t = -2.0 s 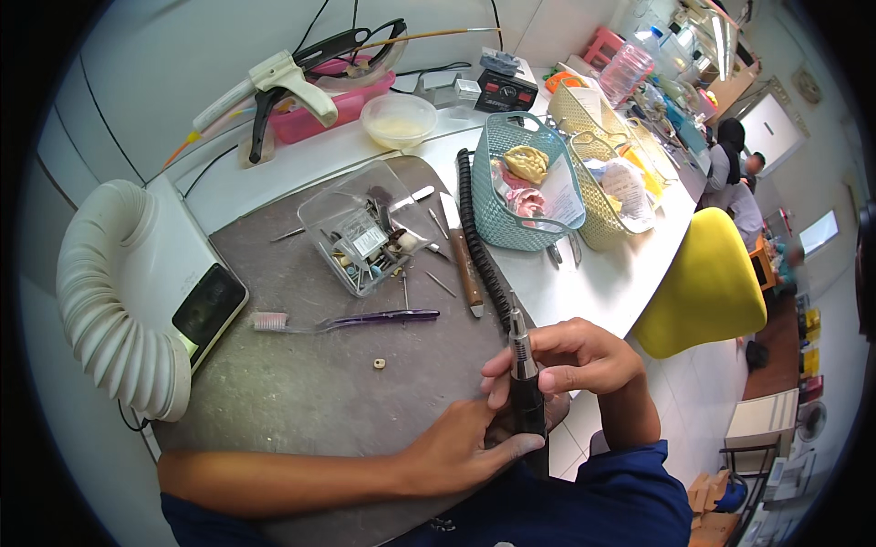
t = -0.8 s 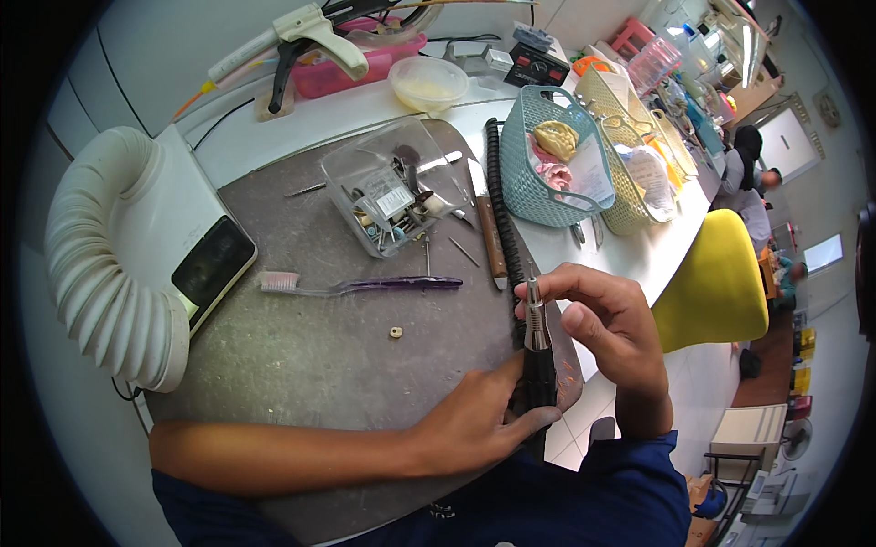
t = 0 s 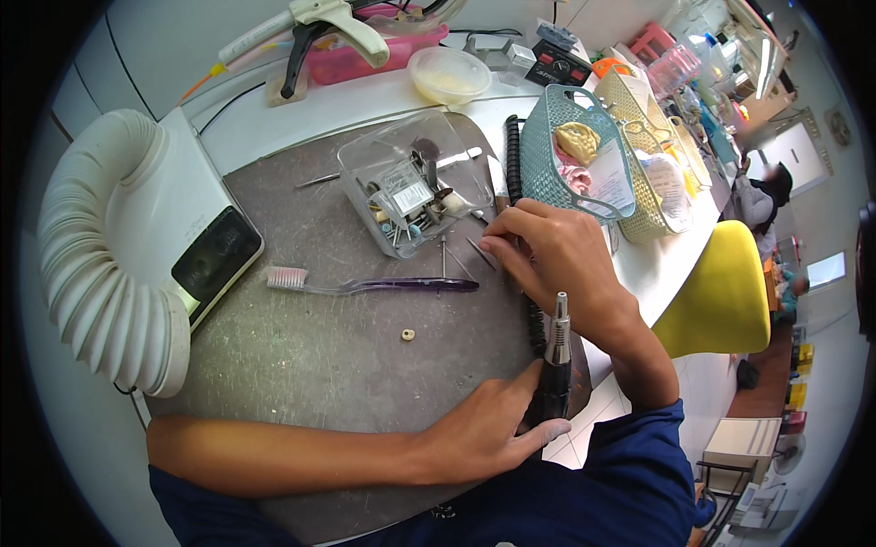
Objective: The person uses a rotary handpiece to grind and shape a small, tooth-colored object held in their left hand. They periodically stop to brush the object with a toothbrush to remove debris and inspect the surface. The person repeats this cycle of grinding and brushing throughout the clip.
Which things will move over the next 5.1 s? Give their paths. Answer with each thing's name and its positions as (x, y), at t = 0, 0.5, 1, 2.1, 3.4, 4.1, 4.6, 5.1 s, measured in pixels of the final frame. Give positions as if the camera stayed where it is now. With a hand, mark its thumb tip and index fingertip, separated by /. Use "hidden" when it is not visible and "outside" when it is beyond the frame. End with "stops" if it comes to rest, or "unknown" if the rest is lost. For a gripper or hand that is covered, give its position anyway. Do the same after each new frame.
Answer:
black rotary handpiece: (556, 369) (540, 373) (526, 381) (519, 375) (459, 345) (444, 325) (481, 336) (615, 277)
thin round-tipped metal bur: (480, 265) (444, 256) stops
thin tapered metal bur: (480, 253) (523, 239) (546, 263) (522, 264) hidden (425, 239) (466, 228) (436, 233)
left hand: (572, 426)/(555, 388) (562, 427)/(554, 389) (556, 426)/(548, 392) (555, 422)/(548, 388) (539, 403)/(538, 370) (540, 397)/(543, 376) (547, 397)/(545, 367) (540, 428)/(565, 374)
right hand: (490, 248)/(502, 242) (531, 243)/(527, 224) (556, 255)/(540, 218) (553, 253)/(532, 234) (504, 255)/(500, 262) (501, 366)/(543, 344) (525, 340)/(536, 350) (706, 283)/(652, 270)

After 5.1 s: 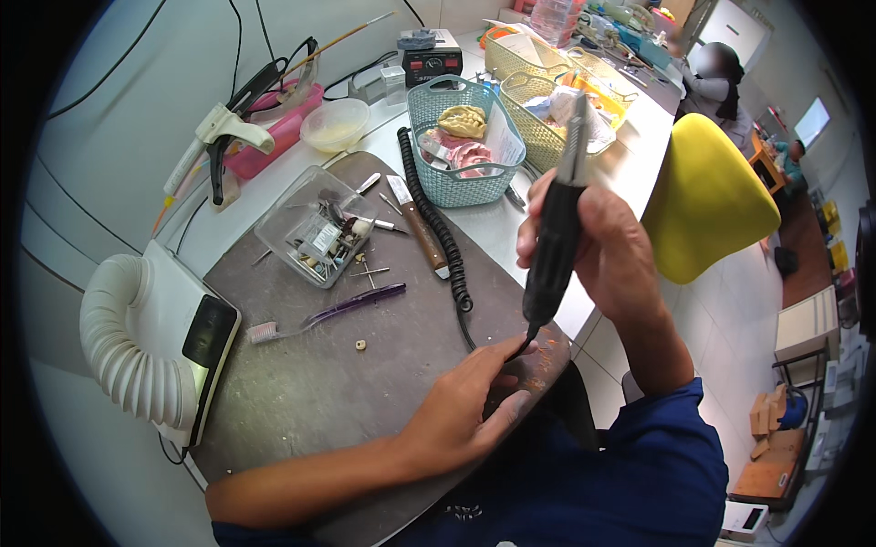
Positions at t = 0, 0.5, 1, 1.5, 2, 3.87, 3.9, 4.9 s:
black rotary handpiece: (558, 226) (552, 233) (431, 293) (461, 300) (486, 320) (593, 250) (588, 253) (605, 248)
thin tapered metal bur: (389, 258) (370, 272) (353, 285) (356, 295) (374, 319) hidden hidden (526, 293)
left hand: (520, 397)/(524, 337) (517, 403)/(541, 360) (475, 477)/(491, 437) (377, 481)/(344, 452) (389, 496)/(349, 473) (415, 465)/(431, 440) (428, 496)/(449, 473) (349, 360)/(347, 337)
right hand: (589, 185)/(530, 203) (568, 228)/(546, 225) (475, 281)/(475, 247) (568, 252)/(566, 218) (641, 187)/(651, 168) (588, 275)/(573, 229) (591, 281)/(573, 232) (569, 265)/(541, 303)

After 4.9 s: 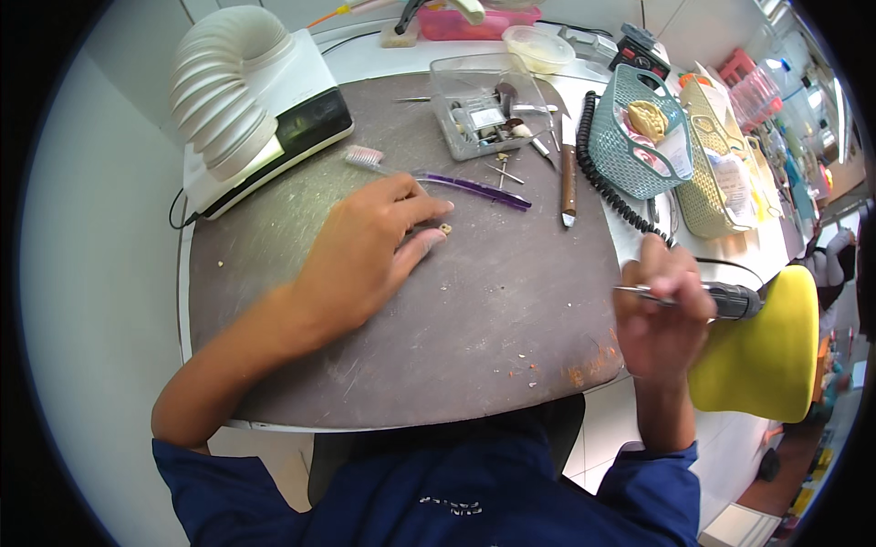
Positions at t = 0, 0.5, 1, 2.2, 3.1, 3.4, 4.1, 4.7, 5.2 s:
black rotary handpiece: (705, 299) (580, 279) (583, 317) (572, 310) (574, 296) (584, 297) (589, 307) (583, 300) (583, 296)
small tooth-colored dental crown: (445, 228) (408, 200) (405, 209) (405, 209) (406, 210) (409, 211) (412, 213) stops
thin tapered metal bur: (624, 289) (433, 226) (437, 265) (430, 251) (438, 242) (449, 247) (448, 263) (443, 257) (445, 264)
left hand: (429, 235)/(442, 214) (402, 201)/(412, 190) (398, 213)/(408, 198) (403, 213)/(406, 198) (404, 214)/(409, 201) (405, 216)/(407, 202) (408, 218)/(409, 204) stops
right hand: (695, 277)/(654, 293) (448, 213)/(454, 189) (445, 224)/(460, 200) (447, 236)/(454, 208) (449, 229)/(456, 204) (453, 232)/(460, 203) (446, 240)/(452, 207) (445, 239)/(449, 208) (441, 243)/(443, 209)

